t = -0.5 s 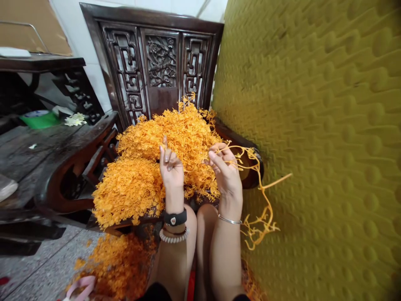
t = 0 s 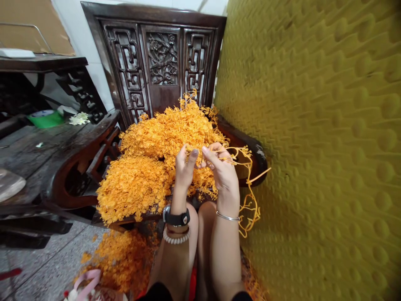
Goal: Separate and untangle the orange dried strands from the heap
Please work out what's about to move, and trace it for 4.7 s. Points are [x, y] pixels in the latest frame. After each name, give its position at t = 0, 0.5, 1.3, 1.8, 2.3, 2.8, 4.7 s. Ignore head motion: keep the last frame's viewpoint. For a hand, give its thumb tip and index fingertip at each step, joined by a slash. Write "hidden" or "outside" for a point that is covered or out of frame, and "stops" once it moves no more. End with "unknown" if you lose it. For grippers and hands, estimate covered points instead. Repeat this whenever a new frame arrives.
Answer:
long orange branching stem: [247, 182] [239, 180] [239, 179] [241, 183] [238, 174] [240, 171] [220, 198]
left hand: [197, 147]/[195, 155] [186, 145]/[187, 159] [203, 151]/[200, 159] [197, 147]/[199, 159] [176, 146]/[184, 143] [198, 152]/[198, 162] [171, 174]/[178, 181]
right hand: [203, 149]/[210, 151] [205, 147]/[209, 161] [207, 143]/[204, 151] [207, 145]/[207, 153] [238, 141]/[235, 135] [235, 139]/[218, 129] [169, 207]/[186, 214]

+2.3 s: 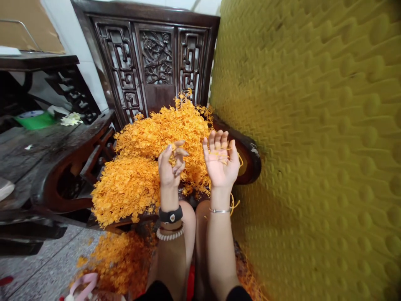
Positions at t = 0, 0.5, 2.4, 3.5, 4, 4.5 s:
long orange branching stem: [233, 171] [235, 169] [215, 195] [218, 187] hidden hidden
left hand: [172, 145]/[179, 143] [193, 151]/[194, 161] [166, 173]/[174, 181] unknown
right hand: [232, 140]/[229, 134] [229, 137]/[213, 128] [166, 206]/[183, 213] [179, 184]/[181, 190] unknown

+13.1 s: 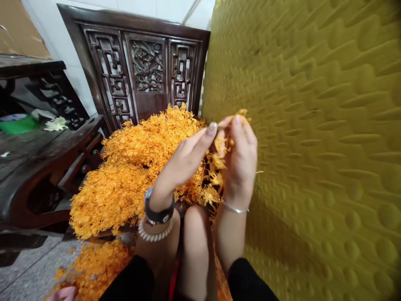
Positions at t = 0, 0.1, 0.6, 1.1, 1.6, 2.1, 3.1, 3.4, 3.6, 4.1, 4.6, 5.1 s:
orange flowering sprig: [219, 159] [210, 155] [192, 170] [165, 158] [131, 150] [144, 160] [163, 162] [171, 167] [174, 166] [170, 170] [170, 166] [174, 170]
short bare orange stem: hidden hidden hidden [221, 209] [236, 239] hidden hidden hidden hidden hidden hidden hidden
left hand: [214, 130]/[226, 132] [211, 123]/[221, 121] [191, 151]/[194, 155] [156, 131]/[164, 137] [119, 130]/[130, 139] [127, 125]/[147, 144] [167, 145]/[158, 154] [160, 142]/[161, 161] [163, 141]/[164, 160] [153, 143]/[156, 163] [146, 141]/[154, 160] [151, 145]/[166, 162]
right hand: [234, 122]/[220, 130] [219, 116]/[205, 122] [205, 150]/[201, 138] [217, 210]/[218, 224] [259, 242]/[252, 251] [238, 278]/[237, 283] [162, 155]/[165, 164] [168, 155]/[173, 168] [174, 155]/[180, 168] [172, 164]/[178, 174] [177, 150]/[177, 164] [184, 152]/[185, 162]

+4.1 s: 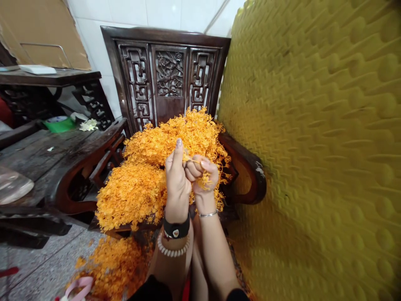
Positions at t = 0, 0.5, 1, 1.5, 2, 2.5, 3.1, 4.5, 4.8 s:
orange flowering sprig: [197, 167] [195, 164] [200, 168] [222, 178] [209, 175] [218, 174] [211, 172] [217, 173] [217, 170]
left hand: [181, 141]/[183, 160] [175, 139]/[180, 157] [180, 142]/[192, 160] [193, 142]/[196, 162] [221, 162]/[214, 167] [217, 153]/[215, 166] [210, 148]/[207, 159] [211, 147]/[208, 164] [201, 147]/[202, 164]
right hand: [201, 161]/[204, 172] [203, 149]/[201, 163] [211, 151]/[210, 161] [236, 149]/[232, 165] [225, 149]/[222, 158] [223, 156]/[221, 164] [214, 154]/[218, 167] [230, 155]/[229, 174] [232, 153]/[228, 172]

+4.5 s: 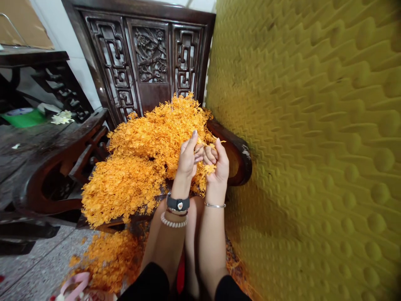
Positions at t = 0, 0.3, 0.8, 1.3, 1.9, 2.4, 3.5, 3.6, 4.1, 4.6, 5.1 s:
orange flowering sprig: [206, 157] [205, 154] [192, 149] [192, 156] [166, 144] [163, 144] [191, 117] [191, 118] [188, 119] [171, 134] [169, 139]
left hand: [198, 131]/[196, 148] [189, 132]/[191, 149] [170, 131]/[170, 146] [147, 137]/[145, 152] [146, 127]/[158, 143] [170, 136]/[171, 146] [132, 131]/[139, 143] [134, 130]/[139, 139] [153, 124]/[161, 137] [167, 132]/[170, 142] [166, 136]/[169, 142]
right hand: [217, 138]/[217, 157] [219, 135]/[216, 155] [203, 123]/[201, 148] [198, 118]/[194, 144] [174, 116]/[168, 123] [166, 132]/[160, 133] [207, 117]/[206, 116] [205, 117]/[201, 116] [199, 116]/[187, 106] [180, 122]/[169, 115] [185, 127]/[173, 122]

